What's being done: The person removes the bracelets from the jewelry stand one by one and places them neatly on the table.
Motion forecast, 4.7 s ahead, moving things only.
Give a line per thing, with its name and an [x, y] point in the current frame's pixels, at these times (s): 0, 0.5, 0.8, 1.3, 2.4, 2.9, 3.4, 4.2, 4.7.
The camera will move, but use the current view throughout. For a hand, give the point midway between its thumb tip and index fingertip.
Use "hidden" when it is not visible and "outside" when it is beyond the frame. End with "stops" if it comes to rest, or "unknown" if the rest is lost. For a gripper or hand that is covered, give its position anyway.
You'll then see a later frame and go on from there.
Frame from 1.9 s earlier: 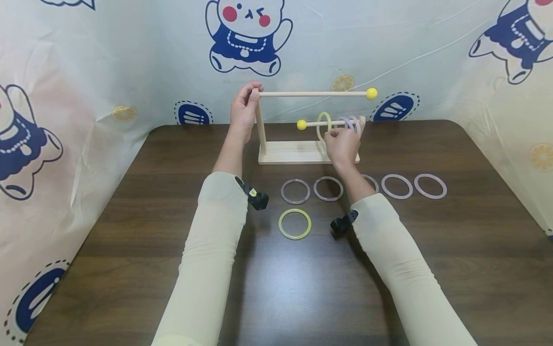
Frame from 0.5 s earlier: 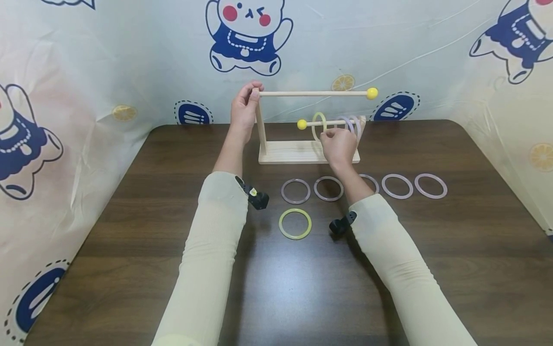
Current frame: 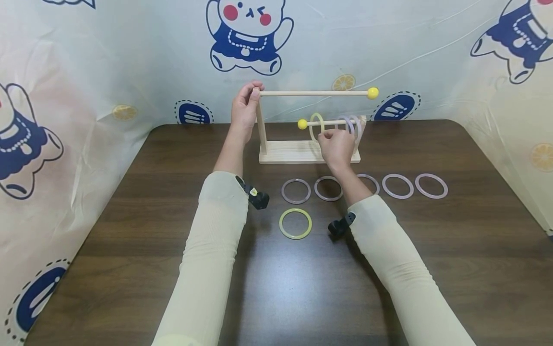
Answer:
pale yellow bracelet: [317, 128] [313, 128] [310, 127] [307, 128] [301, 128] [300, 129] [300, 132] [304, 138] [307, 144]

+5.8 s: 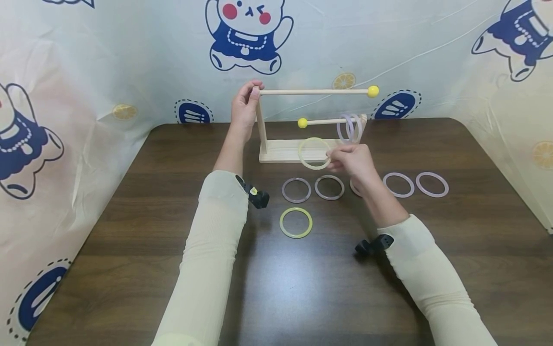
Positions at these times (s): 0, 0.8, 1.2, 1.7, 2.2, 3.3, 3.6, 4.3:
pale yellow bracelet: [315, 154] [323, 164] [327, 168] [331, 183] [335, 201] [337, 222] stops
right hand: [321, 154] [327, 164] [332, 167] [335, 177] [337, 193] [338, 212] stops

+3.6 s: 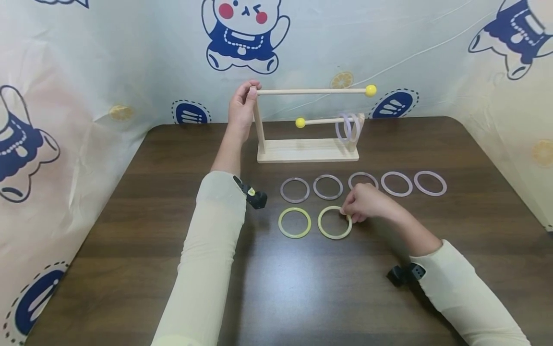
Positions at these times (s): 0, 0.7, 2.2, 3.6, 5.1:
right hand: [336, 213] [336, 214] [347, 171] [340, 126] [342, 127]

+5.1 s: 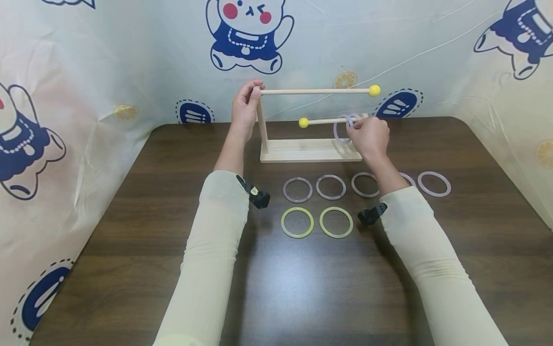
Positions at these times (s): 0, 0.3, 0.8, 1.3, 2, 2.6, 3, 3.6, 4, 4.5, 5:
lavender bracelet: [344, 129] [343, 129] [339, 128] [336, 127] [331, 126] [329, 125] [325, 125] [319, 124] [317, 125] [314, 124] [312, 125]
right hand: [345, 127] [344, 126] [342, 124] [338, 123] [333, 121] [330, 121] [326, 121] [319, 119] [316, 121] [314, 121] [312, 121]

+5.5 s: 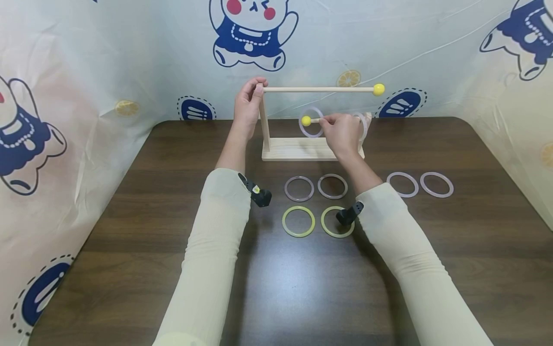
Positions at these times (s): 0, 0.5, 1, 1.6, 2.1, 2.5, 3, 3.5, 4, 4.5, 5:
lavender bracelet: [312, 122] [312, 123] [312, 124] [315, 124] [317, 124] [320, 125] [324, 128] [328, 132] [334, 137] [341, 141] [347, 141]
right hand: [313, 118] [314, 118] [318, 120] [320, 124] [323, 124] [326, 125] [330, 128] [335, 130] [340, 134] [348, 137] [354, 138]

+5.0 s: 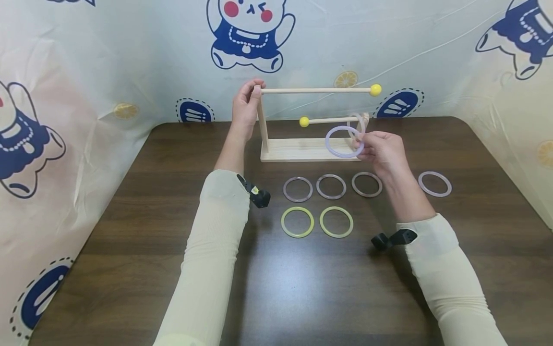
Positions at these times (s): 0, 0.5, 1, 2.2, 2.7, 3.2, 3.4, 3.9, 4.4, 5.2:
lavender bracelet: [345, 141] [347, 142] [352, 144] [361, 163] [365, 170] [369, 176] [372, 178] [375, 185] [376, 191] [377, 198]
right hand: [351, 138] [353, 139] [358, 140] [368, 155] [369, 161] [373, 166] [376, 169] [377, 175] [377, 181] [376, 186]

